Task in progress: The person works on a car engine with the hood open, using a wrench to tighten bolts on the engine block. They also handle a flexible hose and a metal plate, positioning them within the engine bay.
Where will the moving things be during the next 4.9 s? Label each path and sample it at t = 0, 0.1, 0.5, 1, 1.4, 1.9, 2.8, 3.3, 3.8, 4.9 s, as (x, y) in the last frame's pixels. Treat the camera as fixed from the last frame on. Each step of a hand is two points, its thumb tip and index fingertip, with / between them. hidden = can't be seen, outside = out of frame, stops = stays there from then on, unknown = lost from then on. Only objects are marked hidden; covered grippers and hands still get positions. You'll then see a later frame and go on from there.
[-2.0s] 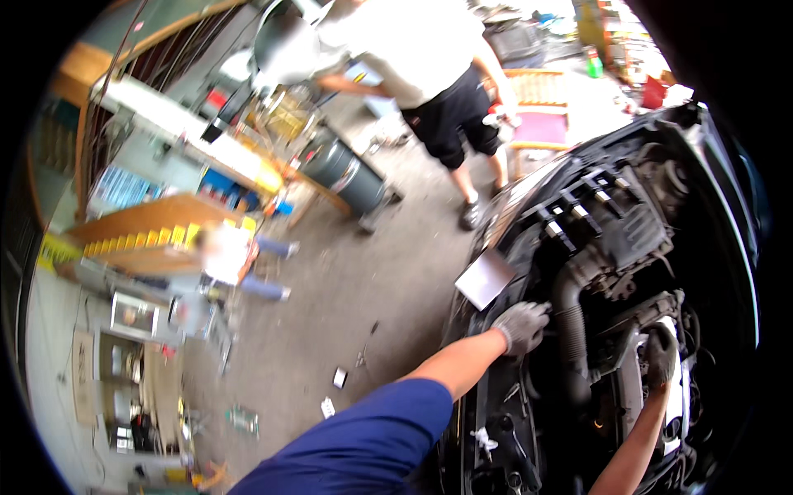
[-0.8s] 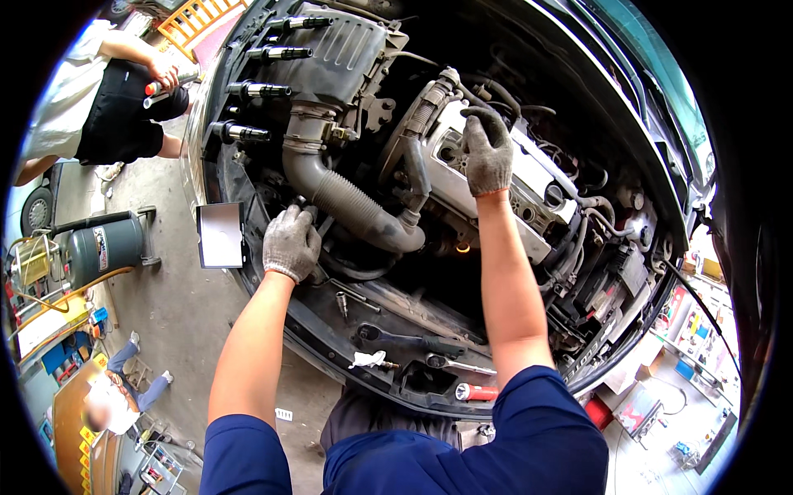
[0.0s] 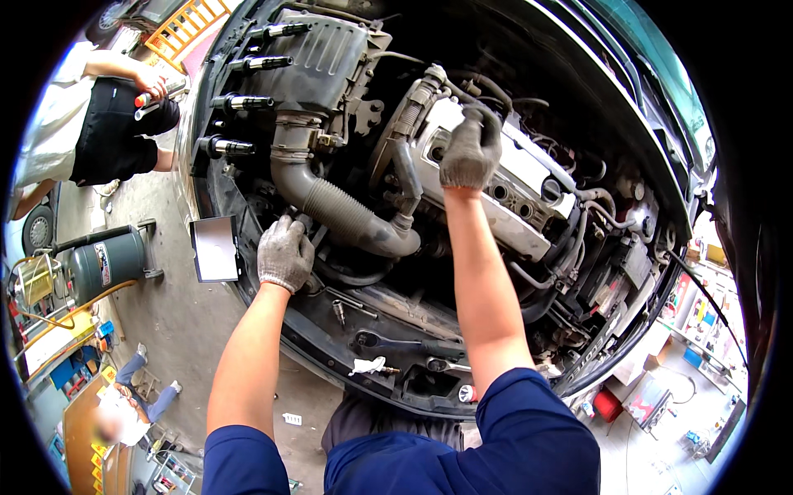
left hand: (304, 239)/(300, 232) (301, 239)/(298, 233) (304, 238)/(300, 232) (315, 235)/(311, 231) (321, 233)/(317, 226) (319, 236)/(315, 227) (320, 238)/(314, 230) (322, 234)/(318, 225) (321, 235)/(317, 226) (469, 113)/(465, 142)
right hand: (469, 109)/(464, 104) (420, 129)/(412, 127) (465, 103)/(460, 97) (471, 151)/(492, 150) (485, 143)/(488, 140) (468, 149)/(471, 136) (467, 154)/(469, 138) (480, 153)/(487, 144) (480, 147)/(485, 148) (521, 151)/(527, 135)

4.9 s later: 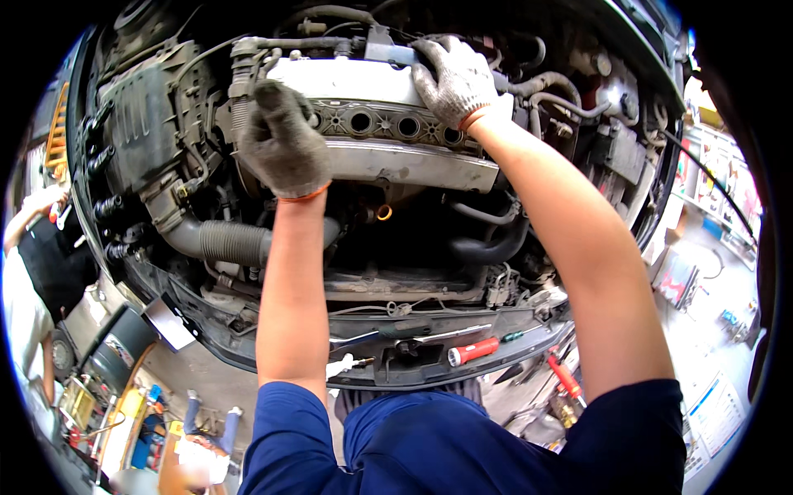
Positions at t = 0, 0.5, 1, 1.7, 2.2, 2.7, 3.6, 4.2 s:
long steel socket extension: hidden hidden (309, 114) (226, 180) (255, 117) (304, 106) stops
left hand: (263, 91)/(305, 112) (277, 80)/(295, 120) (197, 114)/(242, 152) (93, 317)/(168, 334) (149, 186)/(218, 200) (243, 104)/(283, 127) (267, 87)/(289, 131) (167, 180)/(230, 202)

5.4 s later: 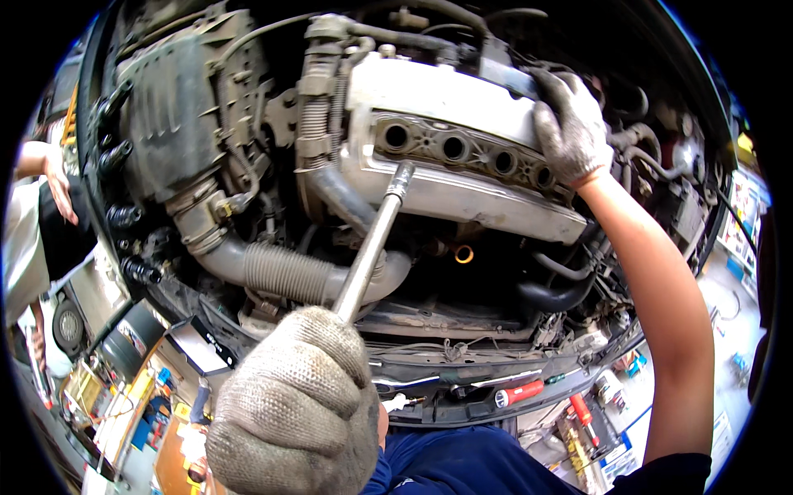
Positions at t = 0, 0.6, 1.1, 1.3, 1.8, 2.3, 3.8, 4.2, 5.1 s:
long steel socket extension: (372, 247) (553, 184) (514, 166) (503, 162) (463, 174) (377, 204) hidden hidden (433, 109)
left hand: outside/(334, 471) (521, 274)/(494, 284) (485, 181)/(479, 189) (485, 170)/(478, 170) (518, 163)/(497, 180) (92, 461)/(236, 467) (422, 142)/(420, 130) (490, 127)/(460, 144) (439, 106)/(414, 101)
right hand: (537, 104)/(537, 72) (523, 100)/(526, 68) (520, 99)/(524, 68) (521, 99)/(524, 67) (519, 99)/(522, 64) (528, 102)/(529, 68) (534, 107)/(533, 70) (534, 102)/(532, 69) (506, 116)/(483, 53)

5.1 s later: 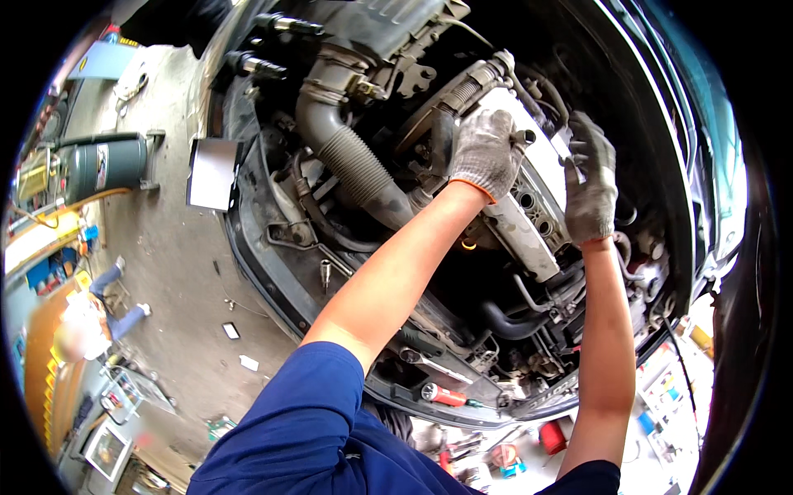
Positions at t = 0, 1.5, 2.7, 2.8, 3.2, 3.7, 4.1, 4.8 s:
long steel socket extension: (519, 140) hidden hidden hidden hidden hidden (502, 157) (502, 157)
large ratchet wrench with black handle: (414, 339) (414, 339) (414, 339) (414, 339) (414, 339) (414, 339) (376, 316) (541, 232)
left hand: (523, 141)/(513, 128) (321, 178)/(317, 171) (323, 178)/(318, 169) (323, 180)/(318, 170) (322, 179)/(317, 171) (319, 180)/(314, 169) (316, 175)/(312, 164) (323, 199)/(319, 193)
right hand: (561, 164)/(571, 127) (528, 137)/(536, 134) (554, 152)/(549, 149) (555, 158)/(549, 153) (521, 143)/(532, 143) (462, 172)/(470, 145) (382, 319)/(383, 301) (516, 180)/(511, 185)

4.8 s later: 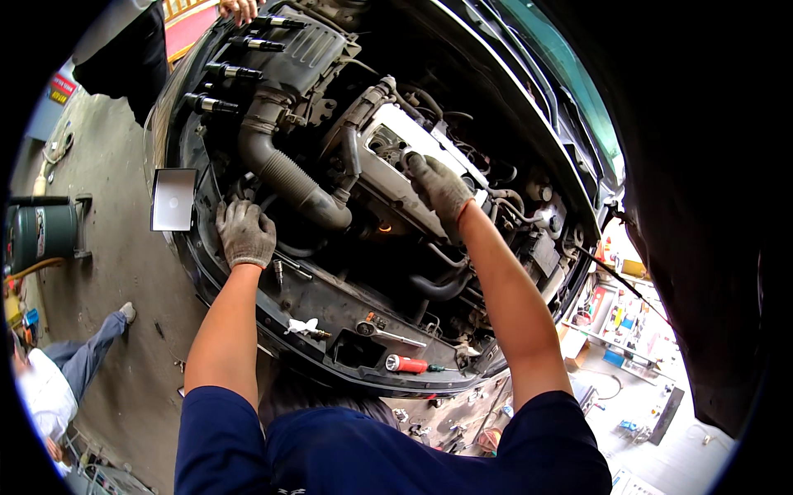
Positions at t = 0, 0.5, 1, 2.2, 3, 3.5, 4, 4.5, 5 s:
long steel socket extension: (393, 153) (397, 138) (386, 138) (392, 138) (390, 138) (390, 143) (391, 140) (394, 141) (383, 141)
large ratchet wrench with black handle: (434, 193) (443, 138) (424, 180) (445, 145) (457, 170) (456, 108) (462, 136) (450, 182) (444, 164)
right hand: (406, 160)/(404, 170) (406, 128)/(416, 140) (405, 137)/(403, 136) (395, 134)/(415, 132) (397, 132)/(405, 125) (407, 144)/(412, 130) (399, 139)/(409, 133) (404, 141)/(403, 133) (397, 139)/(397, 130)

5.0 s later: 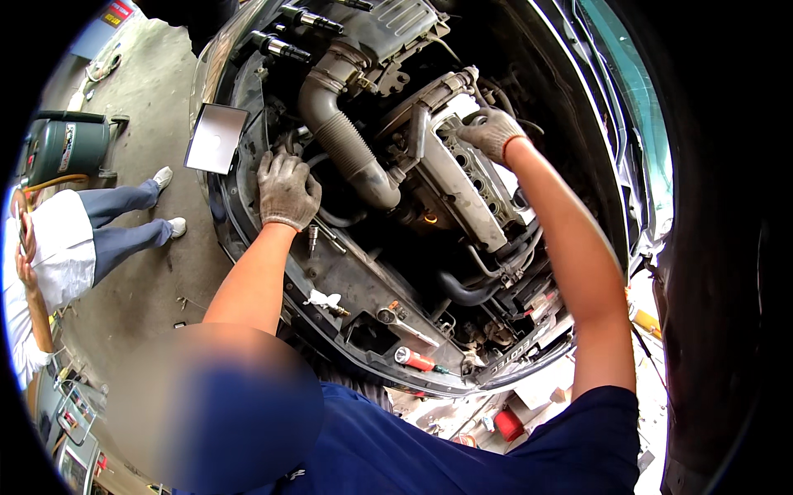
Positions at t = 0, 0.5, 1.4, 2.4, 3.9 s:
large ratchet wrench with black handle: (511, 173) (536, 138) (534, 123) (513, 190) (532, 128)

